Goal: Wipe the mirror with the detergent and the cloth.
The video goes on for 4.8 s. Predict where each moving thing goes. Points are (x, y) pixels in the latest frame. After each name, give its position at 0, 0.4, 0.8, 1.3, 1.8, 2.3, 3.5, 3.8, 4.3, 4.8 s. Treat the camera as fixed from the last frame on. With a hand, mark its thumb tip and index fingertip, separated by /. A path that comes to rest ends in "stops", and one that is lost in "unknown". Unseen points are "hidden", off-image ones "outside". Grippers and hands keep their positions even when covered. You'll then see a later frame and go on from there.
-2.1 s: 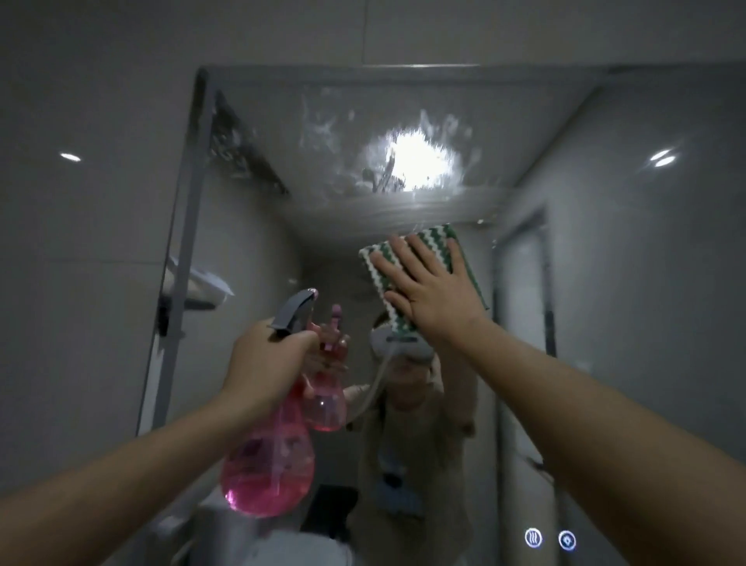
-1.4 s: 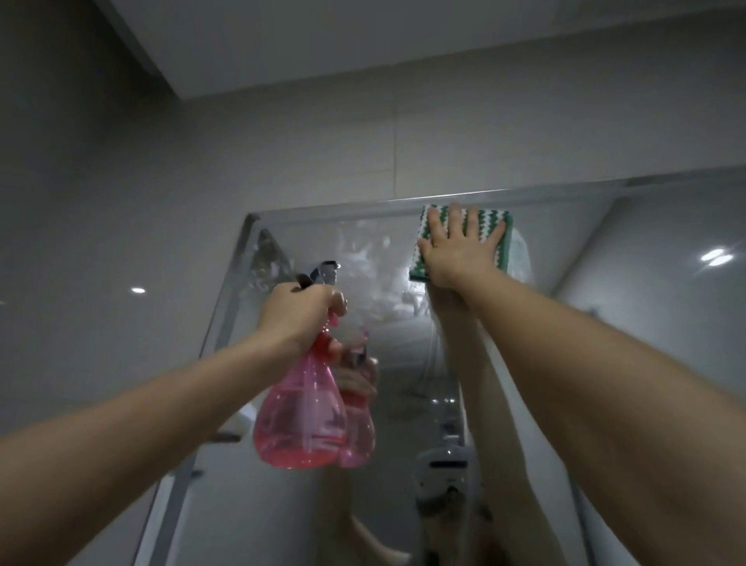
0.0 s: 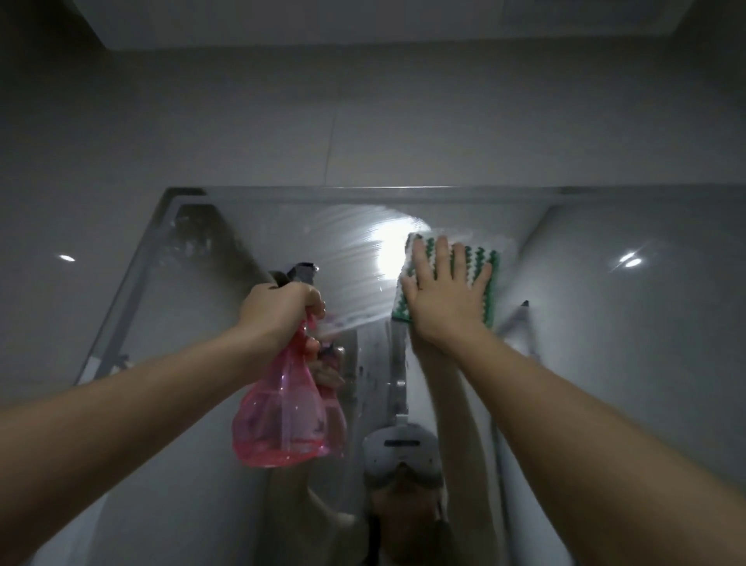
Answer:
pink spray bottle: (284, 383) (153, 385) (18, 394) (54, 385) (113, 434) (18, 342) (60, 316) (54, 323) outside outside
green and white zigzag cloth: (446, 284) (330, 292) (193, 290) (214, 262) (349, 275) (275, 254) (210, 250) (273, 225) (199, 319) (134, 409)
left hand: (317, 316)/(326, 316) (194, 309)/(211, 313) (58, 318)/(82, 319) (95, 311)/(122, 318) (173, 353)/(187, 358) (63, 282)/(87, 285) (97, 258)/(110, 264) (92, 268)/(108, 272) (46, 382)/(64, 388) outside
right hand: (408, 269)/(421, 231) (288, 280)/(298, 239) (141, 288)/(148, 250) (167, 262)/(173, 226) (311, 264)/(320, 228) (238, 237)/(262, 208) (166, 248)/(167, 217) (235, 224)/(241, 192) (149, 317)/(161, 276) (87, 432)/(92, 383)

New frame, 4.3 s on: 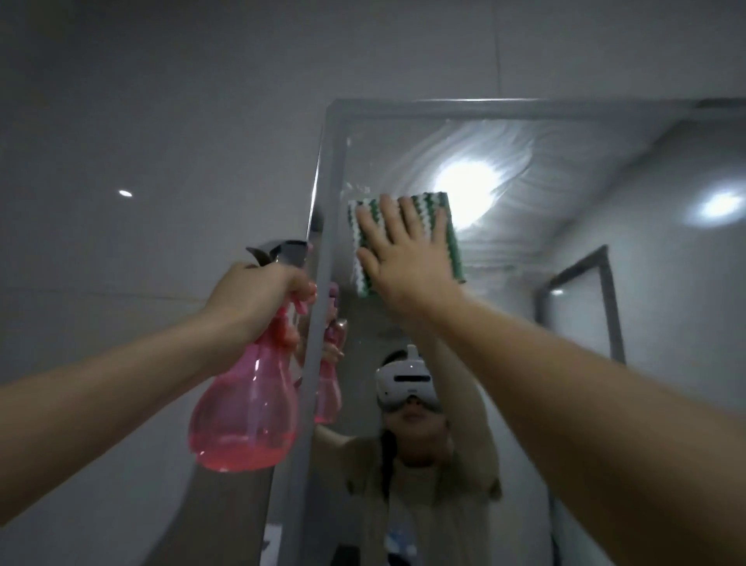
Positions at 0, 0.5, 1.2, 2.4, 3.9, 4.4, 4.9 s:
pink spray bottle: (254, 379) (183, 487) (399, 443) (219, 286) (197, 324) (179, 412) (191, 325)
green and white zigzag cloth: (406, 243) (376, 329) (640, 291) (350, 156) (452, 161) (355, 277) (393, 183)
left hand: (307, 299)/(310, 306) (276, 379)/(266, 362) (444, 358)/(452, 368) (260, 223)/(267, 224) (242, 252)/(254, 251) (239, 322)/(246, 310) (239, 249)/(249, 251)
right hand: (360, 239)/(360, 195) (343, 348)/(322, 303) (601, 289)/(590, 236) (308, 159)/(306, 127) (411, 151)/(420, 116) (312, 284)/(303, 241) (352, 182)/(351, 143)

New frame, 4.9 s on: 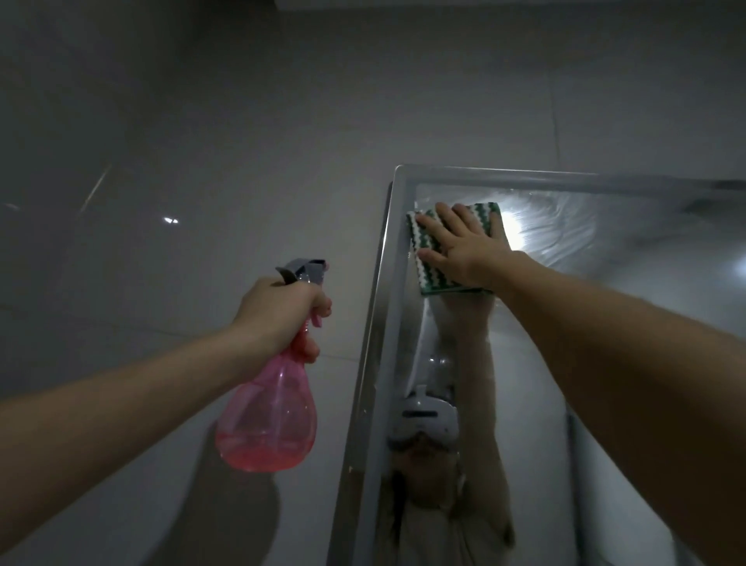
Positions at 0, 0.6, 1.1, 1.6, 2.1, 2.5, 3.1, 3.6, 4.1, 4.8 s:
pink spray bottle: (275, 383) (288, 482) (266, 422) (296, 495) (240, 484) outside outside hidden outside outside
green and white zigzag cloth: (459, 247) (447, 328) (453, 252) (445, 329) (439, 284) (427, 387) outside outside outside (382, 537)
left hand: (325, 312)/(329, 311) (341, 394)/(343, 393) (319, 343)/(326, 336) (356, 399)/(355, 391) (309, 394)/(308, 385) (314, 563)/(333, 546) outside outside outside outside
right hand: (421, 245)/(420, 207) (406, 330)/(402, 284) (410, 246)/(419, 209) (402, 331)/(402, 283) (396, 287)/(397, 246) (381, 393)/(380, 341) outside outside outside outside/(316, 514)

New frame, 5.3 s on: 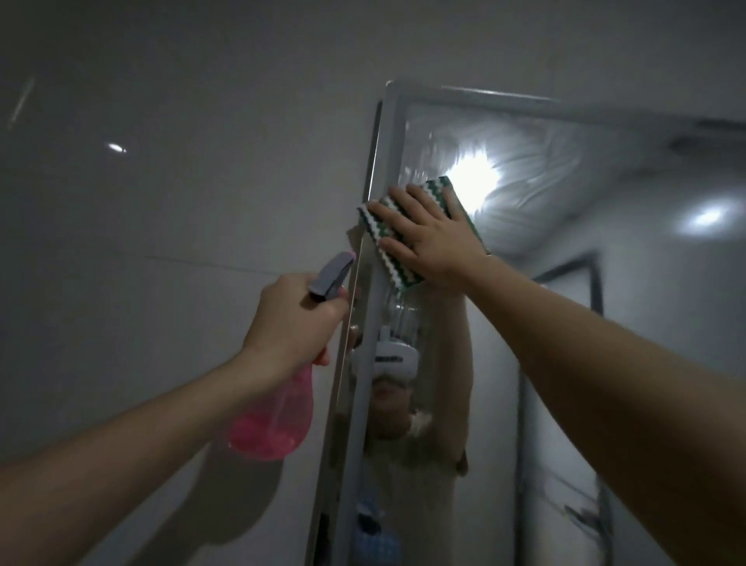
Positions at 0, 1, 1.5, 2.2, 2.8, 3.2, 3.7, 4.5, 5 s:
pink spray bottle: (283, 379) (271, 338) (291, 358) (288, 380) (278, 341) (289, 416) outside outside outside
green and white zigzag cloth: (422, 231) (450, 210) (447, 252) (433, 249) (459, 185) (454, 251) (401, 492) outside outside
left hand: (335, 300)/(340, 305) (317, 264)/(318, 264) (335, 279)/(338, 282) (332, 299)/(337, 296) (330, 264)/(329, 261) (338, 329)/(341, 329) (324, 523)/(313, 511) outside outside
right hand: (383, 234)/(373, 197) (414, 199)/(415, 161) (405, 239)/(406, 199) (390, 239)/(389, 199) (427, 162)/(428, 130) (413, 234)/(412, 197) (352, 499)/(347, 441) outside outside

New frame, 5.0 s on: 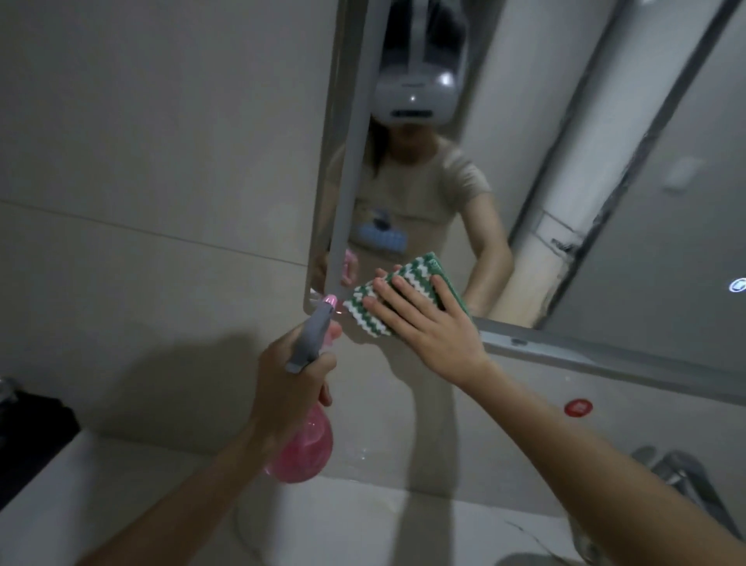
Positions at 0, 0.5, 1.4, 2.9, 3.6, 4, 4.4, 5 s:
pink spray bottle: (303, 406) (355, 273) outside outside outside outside outside (413, 38)
green and white zigzag cloth: (408, 301) (502, 118) outside outside outside outside outside outside
left hand: (329, 355)/(331, 355) (398, 205)/(413, 208) outside outside outside outside outside outside
right hand: (402, 314)/(372, 292) (462, 157)/(464, 77) unknown

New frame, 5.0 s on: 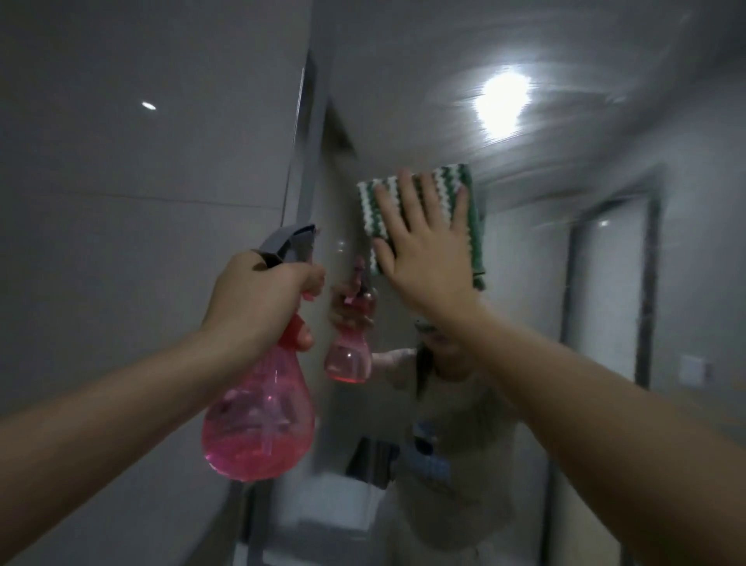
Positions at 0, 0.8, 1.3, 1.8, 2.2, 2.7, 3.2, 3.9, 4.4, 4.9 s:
pink spray bottle: (267, 373) (404, 367) outside outside outside outside outside outside outside outside
green and white zigzag cloth: (422, 229) (606, 224) (404, 428) outside outside outside outside outside outside outside
left hand: (317, 282)/(319, 284) (441, 292)/(460, 287) (302, 512)/(313, 490) outside outside outside outside outside outside outside
right hand: (380, 241)/(388, 198) (552, 219)/(584, 162) (373, 455)/(361, 400) outside/(362, 555) outside outside outside/(481, 528) outside outside outside

